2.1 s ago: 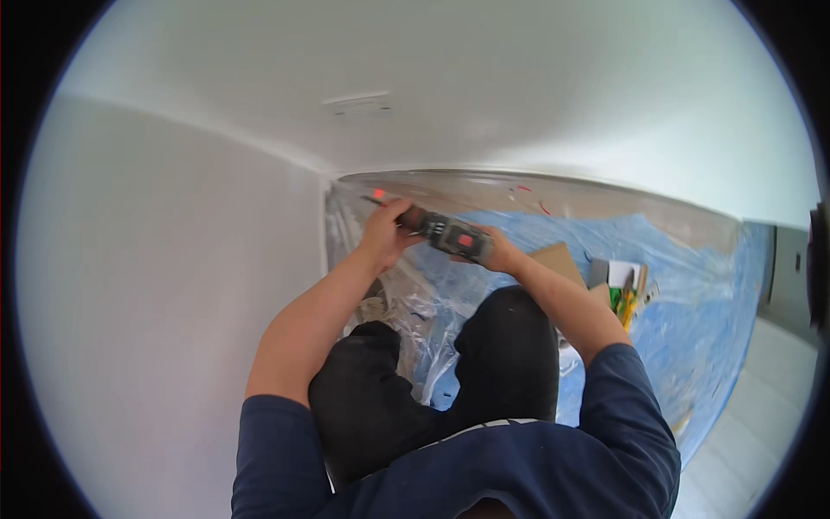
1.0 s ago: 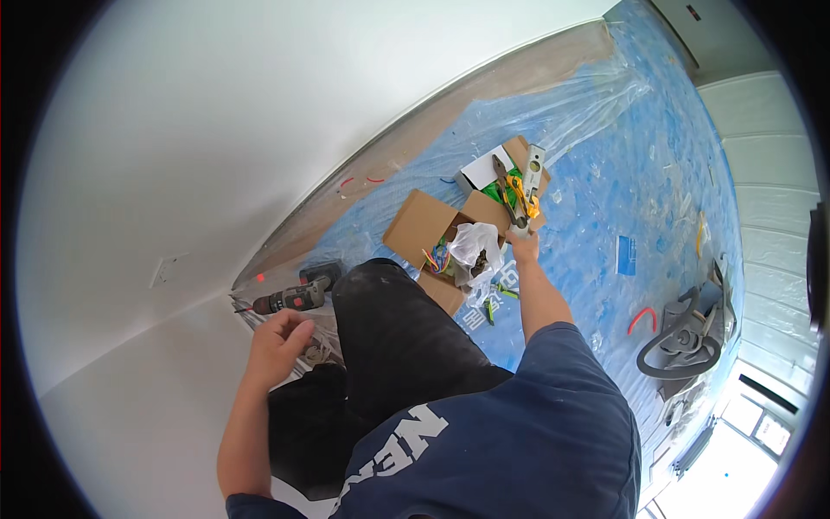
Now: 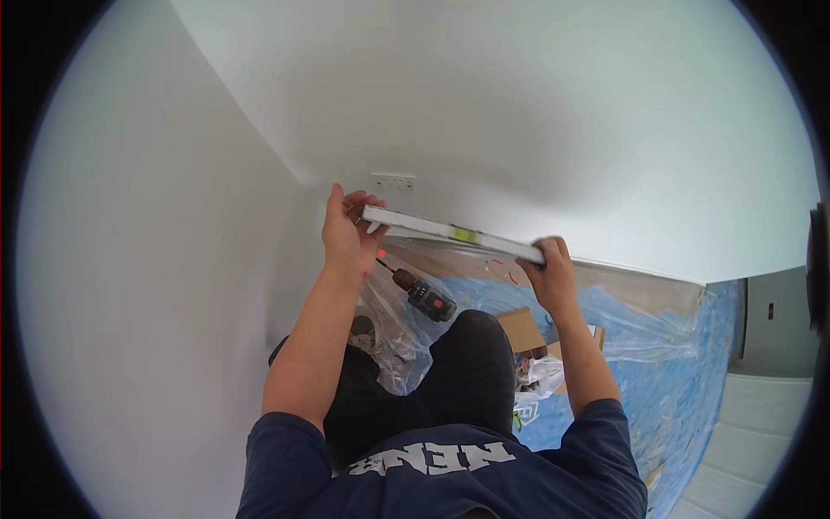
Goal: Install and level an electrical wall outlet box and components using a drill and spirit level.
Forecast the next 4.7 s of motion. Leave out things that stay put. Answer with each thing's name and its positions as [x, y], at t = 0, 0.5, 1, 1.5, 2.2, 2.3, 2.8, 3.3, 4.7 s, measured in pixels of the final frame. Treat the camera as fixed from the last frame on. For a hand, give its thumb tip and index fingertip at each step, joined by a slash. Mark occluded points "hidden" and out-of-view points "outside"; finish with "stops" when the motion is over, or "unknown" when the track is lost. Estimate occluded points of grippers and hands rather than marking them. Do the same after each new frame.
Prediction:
silver spirit level: [460, 236] [397, 181] [399, 175] stops
left hand: [349, 189]/[364, 189] [333, 170]/[326, 173] [337, 164]/[335, 176] [338, 164]/[338, 175] [338, 164]/[339, 175] [338, 163]/[339, 175] [338, 163]/[339, 175] [337, 164]/[339, 176] [361, 165]/[368, 177]
right hand: [524, 262]/[536, 245] [481, 187]/[484, 184] [483, 179]/[480, 185] stops

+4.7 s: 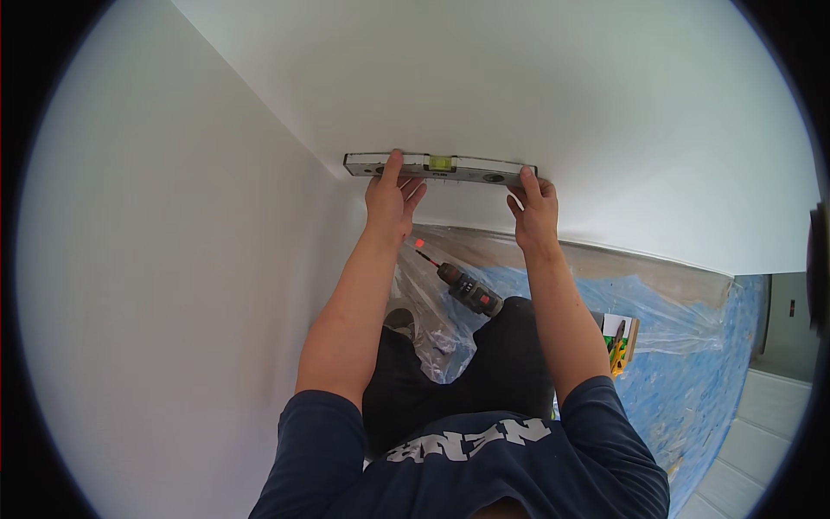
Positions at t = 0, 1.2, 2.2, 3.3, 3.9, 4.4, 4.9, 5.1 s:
cordless drill: [469, 291] [469, 291] [469, 291] [469, 291] [469, 291] [472, 290] [482, 304] [469, 306]
silver spirit level: [441, 167] [441, 169] [440, 169] [441, 169] [537, 288] [602, 339] [600, 330] [600, 330]
left hand: [397, 158]/[404, 169] [399, 160]/[405, 161] [399, 161]/[405, 161] [399, 159]/[405, 161] [508, 293]/[496, 278] [444, 258]/[438, 275] [476, 265]/[458, 259] [479, 257]/[466, 247]
right hand: [528, 172]/[524, 180] [529, 172]/[527, 180] [529, 172]/[525, 181] [528, 171]/[525, 182] [565, 338]/[570, 309] [585, 373]/[599, 373] [533, 318]/[532, 286] [453, 331]/[454, 298]

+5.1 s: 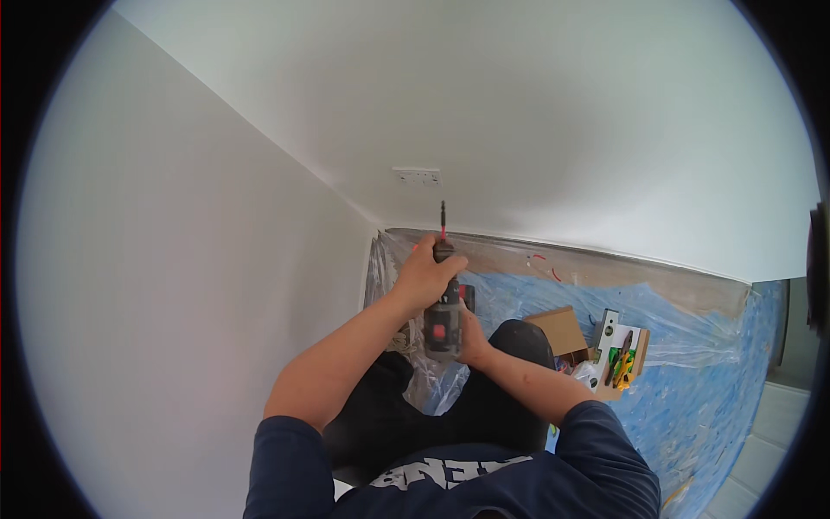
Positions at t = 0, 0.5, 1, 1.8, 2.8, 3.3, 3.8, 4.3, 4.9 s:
cordless drill: [444, 309] [425, 268] [423, 272] [425, 275] [425, 273] [417, 272] [407, 312] [433, 326] [436, 318]
left hand: [458, 258]/[448, 249] [441, 234]/[439, 215] [437, 236]/[432, 216] unknown
right hand: [436, 335]/[437, 302] [415, 302]/[430, 284] [417, 305]/[429, 284] [419, 305]/[431, 282] [418, 301]/[430, 287] [418, 301]/[428, 281] [427, 333]/[427, 308] [581, 389]/[581, 386] [482, 306]/[477, 285]

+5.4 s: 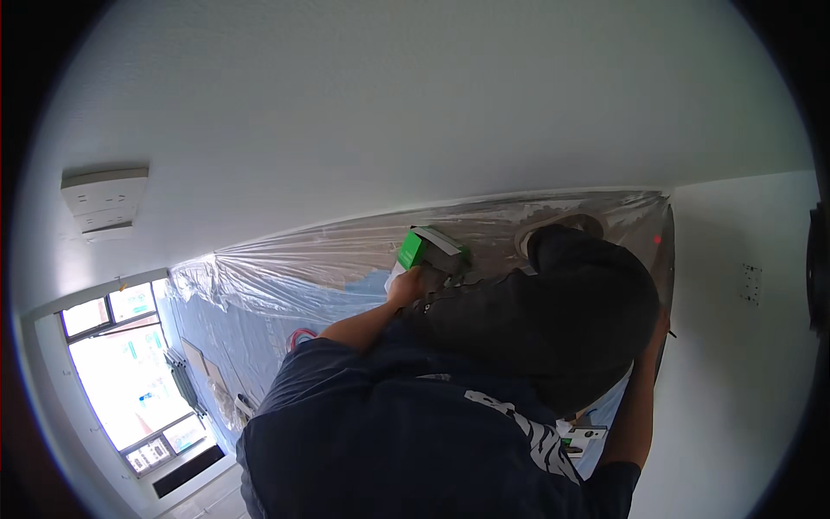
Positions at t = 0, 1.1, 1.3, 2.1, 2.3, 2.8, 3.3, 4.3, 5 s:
white outlet faceplate: hidden hidden hidden [474, 232] [622, 280] [743, 337] [756, 295] [758, 305] [758, 305]
left hand: [419, 278]/[416, 280] [429, 292]/[433, 281] [427, 288]/[430, 278] [443, 249]/[450, 238] [552, 270]/[569, 276] [724, 297]/[728, 291] [739, 268]/[741, 258] [702, 270]/[697, 254] [603, 273]/[589, 256]
right hand: [638, 312]/[649, 298] [640, 314]/[649, 302] [640, 314]/[650, 302] [653, 308]/[666, 300] [683, 317]/[685, 303] [713, 316]/[719, 305] [732, 296]/[725, 303] [709, 296]/[704, 305] [544, 386]/[544, 382]

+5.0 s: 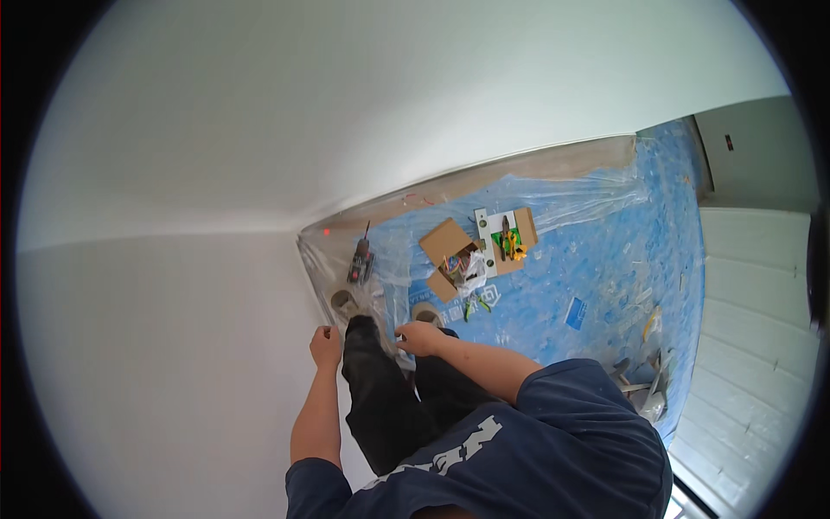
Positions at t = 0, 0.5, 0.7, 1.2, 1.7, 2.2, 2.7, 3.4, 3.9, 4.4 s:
left hand: [335, 327]/[333, 331] [378, 430]/[382, 432] [404, 425]/[407, 428] [492, 410]/[486, 408] [572, 358]/[562, 359] [624, 301]/[615, 304] [664, 220]/[658, 224] [700, 185]/[697, 192] [708, 133]/[707, 139] [726, 122]/[721, 122]
right hand: [401, 340]/[405, 334] [576, 328]/[579, 325] [603, 355]/[605, 354] [615, 401]/[602, 398] [645, 380]/[637, 376] [671, 361]/[666, 358] [694, 331]/[691, 329] [742, 230]/[740, 227] [725, 227]/[724, 227] [734, 168]/[732, 170]

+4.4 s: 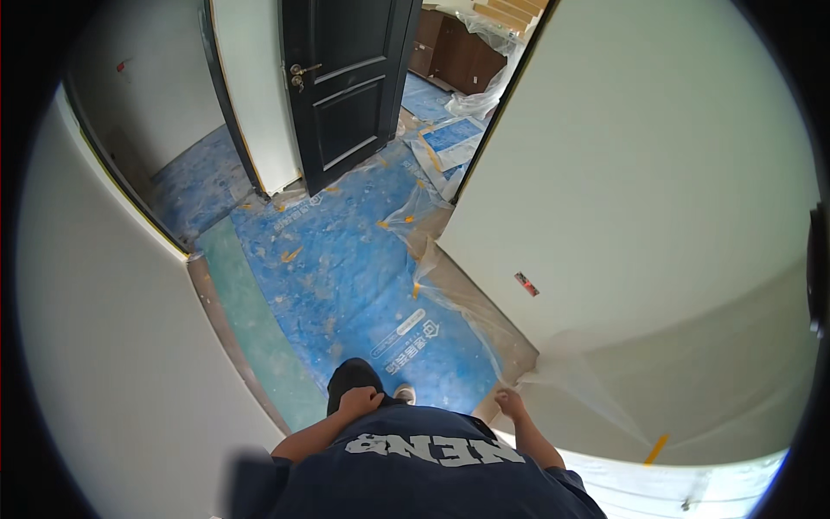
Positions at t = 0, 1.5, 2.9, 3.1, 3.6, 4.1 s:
left hand: [381, 395]/[371, 401] [367, 225]/[356, 231] [480, 344]/[481, 343] [484, 333]/[487, 335] [492, 317]/[494, 320] [495, 316]/[499, 319]
right hand: [496, 394]/[496, 393] [444, 259]/[447, 262] [511, 287]/[518, 285] stops

